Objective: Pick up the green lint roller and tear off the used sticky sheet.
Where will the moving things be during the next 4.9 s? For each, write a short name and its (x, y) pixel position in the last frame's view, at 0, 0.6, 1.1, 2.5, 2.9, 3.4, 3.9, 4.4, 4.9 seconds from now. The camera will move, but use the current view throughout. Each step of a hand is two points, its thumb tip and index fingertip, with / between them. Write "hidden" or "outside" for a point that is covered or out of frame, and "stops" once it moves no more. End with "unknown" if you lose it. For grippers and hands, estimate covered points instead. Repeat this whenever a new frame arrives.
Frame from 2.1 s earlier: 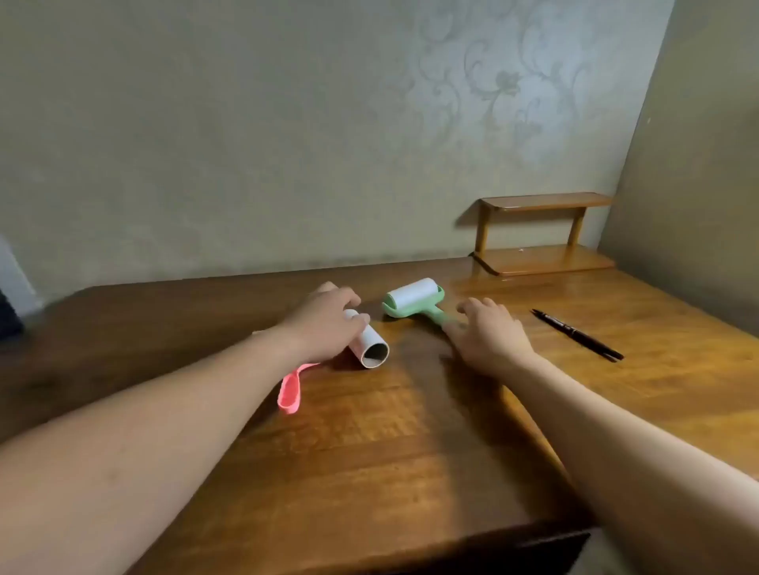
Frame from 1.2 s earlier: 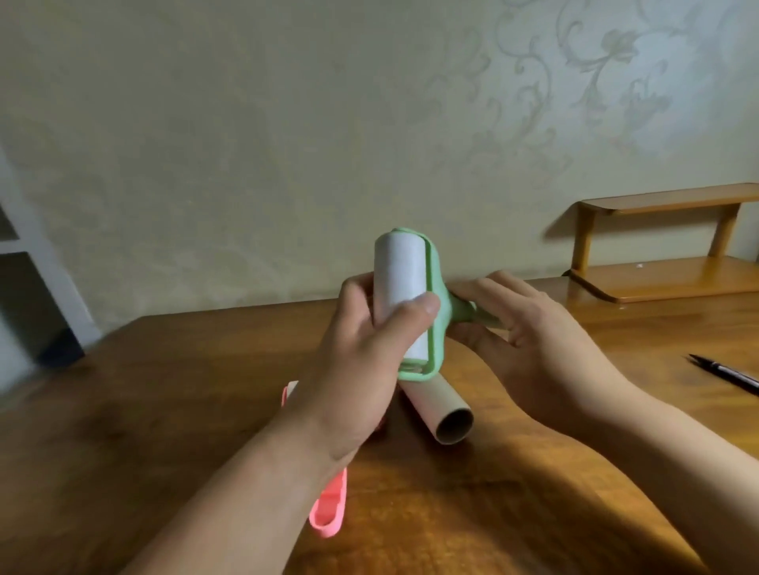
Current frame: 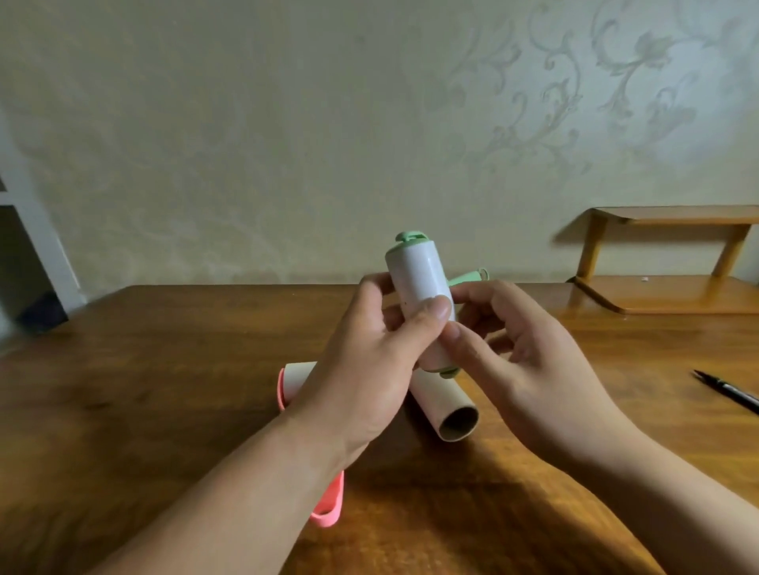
green lint roller: (425, 296) (426, 294) (429, 270) (450, 272) (443, 283) (424, 277) (419, 272) (419, 279) (421, 291)
left hand: (443, 308)/(429, 284) (421, 307)/(441, 288) (423, 278)/(413, 257) (452, 310)/(443, 283) (443, 299)/(455, 288) (467, 321)/(437, 280) (463, 296)/(438, 271) (463, 298)/(432, 280) (464, 303)/(435, 282)
right hand: (450, 324)/(445, 303) (433, 334)/(451, 307) (450, 314)/(459, 271) (526, 264)/(497, 254) (515, 269)/(483, 254) (506, 276)/(470, 261) (502, 277)/(472, 255) (508, 273)/(482, 271) (498, 280)/(480, 306)

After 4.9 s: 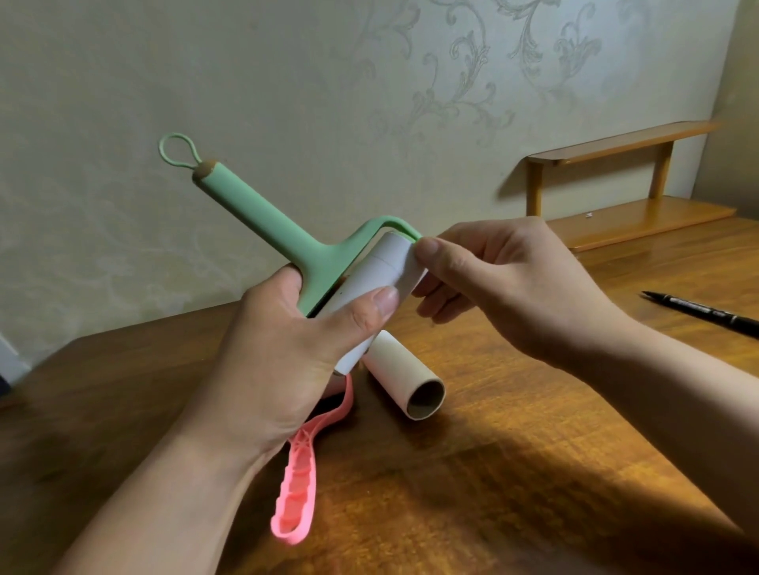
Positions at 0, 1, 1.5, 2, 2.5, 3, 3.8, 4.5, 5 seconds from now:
green lint roller: (346, 277) (336, 264) (335, 269) (351, 259) (364, 265) (367, 275) (337, 298) (331, 293) (348, 290)
used white sticky sheet: hidden hidden hidden (413, 257) hidden hidden (375, 261) (353, 238) (400, 255)
left hand: (385, 280)/(362, 265) (380, 273)/(344, 266) (388, 274)/(339, 283) (340, 249)/(288, 227) (382, 274)/(357, 264) (415, 286)/(354, 245) (301, 254)/(338, 262) (282, 249)/(334, 259) (360, 274)/(350, 265)
right hand: (424, 248)/(416, 278) (431, 234)/(402, 241) (419, 252)/(413, 265) (431, 264)/(439, 266) (408, 239)/(399, 251) (420, 243)/(416, 261) (423, 246)/(427, 262) (414, 239)/(399, 244) (407, 259)/(411, 267)

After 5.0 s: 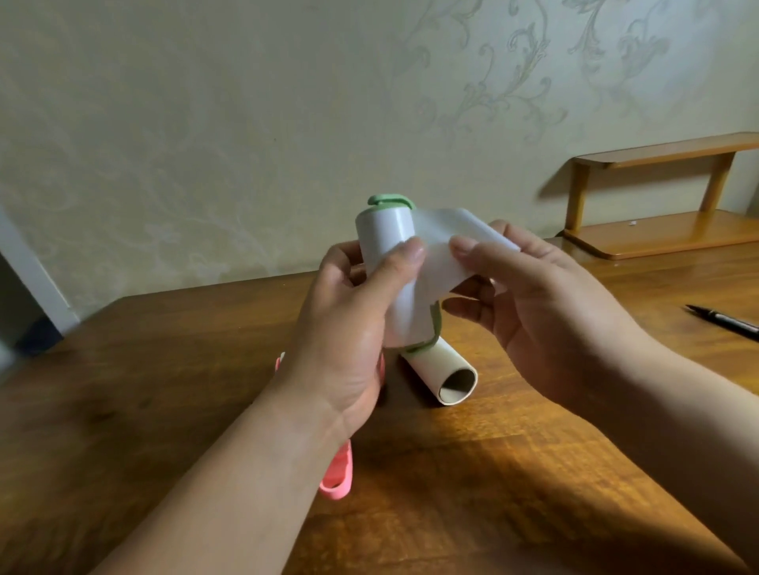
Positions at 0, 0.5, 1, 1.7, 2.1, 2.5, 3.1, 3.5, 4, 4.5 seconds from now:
green lint roller: (396, 273) (385, 270) (379, 259) (376, 267) (378, 261) (383, 259) (382, 263) (382, 262) (377, 266) (363, 272)
used white sticky sheet: (453, 243) (447, 246) (436, 229) (425, 250) (427, 237) (439, 229) (425, 231) (437, 229) (433, 237) (434, 240)
left hand: (412, 258)/(398, 250) (365, 238)/(387, 247) (375, 222)/(397, 240) (392, 226)/(374, 238) (367, 221)/(399, 238) (374, 228)/(392, 239) (388, 224)/(394, 241) (353, 229)/(396, 232) (388, 240)/(394, 247) (354, 231)/(388, 243)
right hand: (459, 247)/(462, 255) (455, 248)/(440, 240) (432, 290)/(432, 288) (425, 307)/(422, 314) (439, 291)/(439, 307) (433, 277)/(433, 296) (435, 277)/(432, 291) (454, 261)/(450, 278) (452, 263)/(442, 267) (459, 260)/(444, 257)

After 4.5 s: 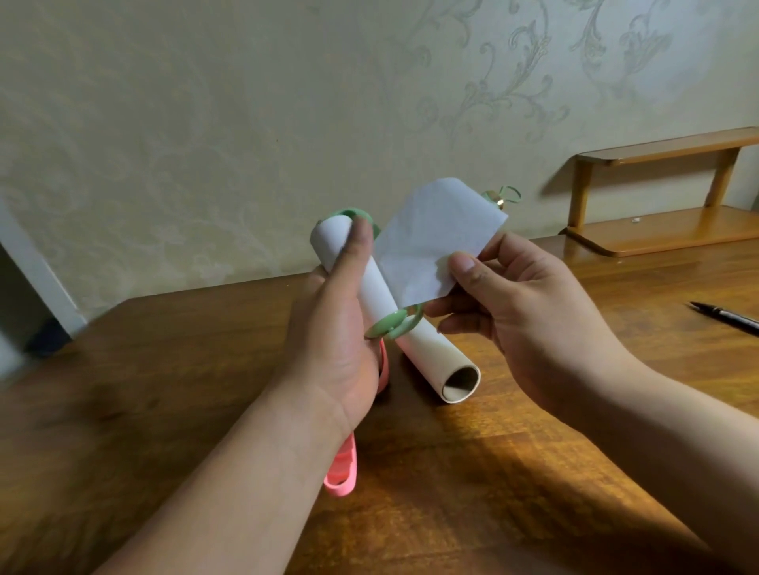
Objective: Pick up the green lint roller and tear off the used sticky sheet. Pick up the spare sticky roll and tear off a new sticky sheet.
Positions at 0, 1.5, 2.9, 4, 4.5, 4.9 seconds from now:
green lint roller: (365, 273) (340, 259) (301, 317) (265, 319) stops
used white sticky sheet: (435, 239) (471, 222) (487, 288) (523, 302) stops
spare white sticky roll: (439, 360) (439, 360) (439, 360) (416, 302) (397, 278) (391, 297)
left hand: (357, 232)/(390, 243) (296, 253)/(319, 243) (269, 279)/(274, 311) (375, 274)/(374, 270) (387, 304)/(382, 274) (375, 291)/(397, 285)
right hand: (460, 260)/(446, 256) (521, 225)/(514, 234) (512, 267)/(502, 272) (428, 337)/(406, 276) (443, 287)/(428, 250) (438, 290)/(425, 262)

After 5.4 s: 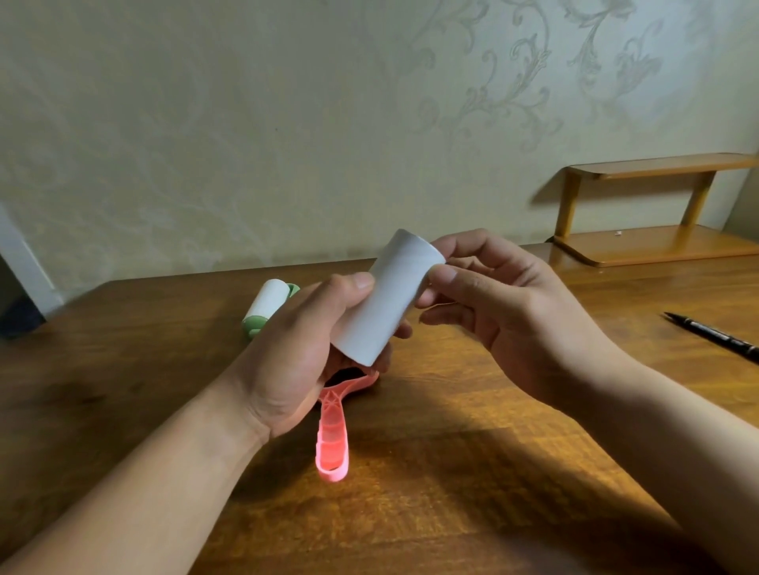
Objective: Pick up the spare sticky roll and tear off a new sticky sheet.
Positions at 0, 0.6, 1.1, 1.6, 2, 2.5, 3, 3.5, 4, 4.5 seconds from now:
spare white sticky roll: (388, 296) (390, 300) (400, 307) (360, 278) (370, 263) (353, 271) (349, 269) (350, 239) (357, 240) (365, 238)
left hand: (365, 273)/(402, 284) (369, 284)/(401, 282) (397, 314)/(405, 278) (386, 264)/(347, 235) (332, 238)/(376, 239) (334, 229)/(383, 262) (334, 215)/(362, 256) (344, 243)/(348, 237) (358, 255)/(340, 228) (372, 251)/(341, 220)
right hand: (436, 276)/(430, 267) (451, 265)/(436, 276) (448, 254)/(421, 247) (403, 328)/(388, 315) (415, 314)/(373, 323) (406, 311)/(356, 355) (405, 320)/(354, 363) (422, 298)/(401, 304) (410, 302)/(412, 285) (422, 312)/(416, 287)

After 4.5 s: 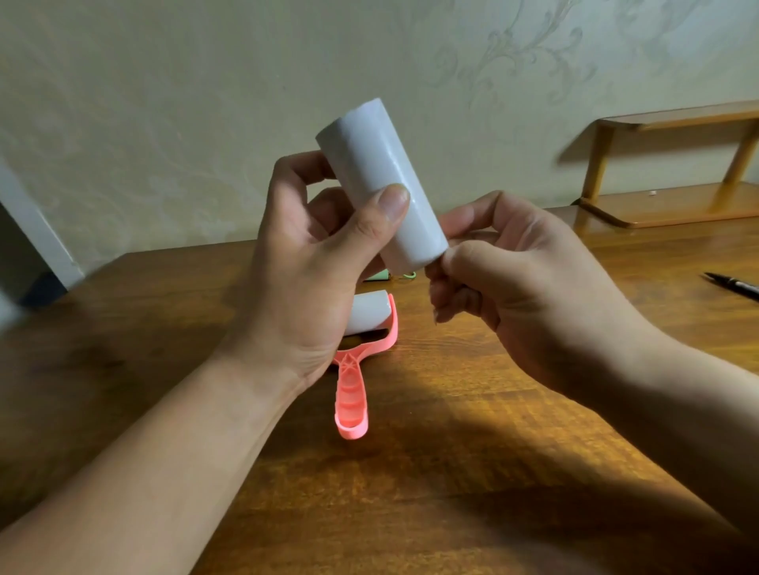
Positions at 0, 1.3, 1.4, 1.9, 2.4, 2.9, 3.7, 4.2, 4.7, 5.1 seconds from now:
spare white sticky roll: (382, 186) (370, 197) (370, 198) (360, 197) (366, 202) (371, 209) (376, 214) (365, 224) (371, 229) (366, 221)
new white sticky sheet: hidden hidden hidden hidden hidden hidden hidden (414, 265) (427, 249) (412, 254)
left hand: (390, 198)/(355, 166) (377, 197)/(347, 175) (378, 198)/(348, 176) (371, 197)/(339, 177) (374, 199)/(339, 180) (358, 206)/(369, 203) (370, 211)/(373, 195) (369, 211)/(387, 223) (359, 202)/(388, 222) (365, 210)/(382, 212)
right hand: (445, 264)/(438, 239) (420, 261)/(423, 255) (423, 264)/(426, 256) (411, 284)/(434, 258) (441, 267)/(445, 267) (442, 267)/(441, 278) (423, 282)/(431, 293) (441, 260)/(449, 276) (465, 236)/(462, 244) (427, 265)/(418, 258)

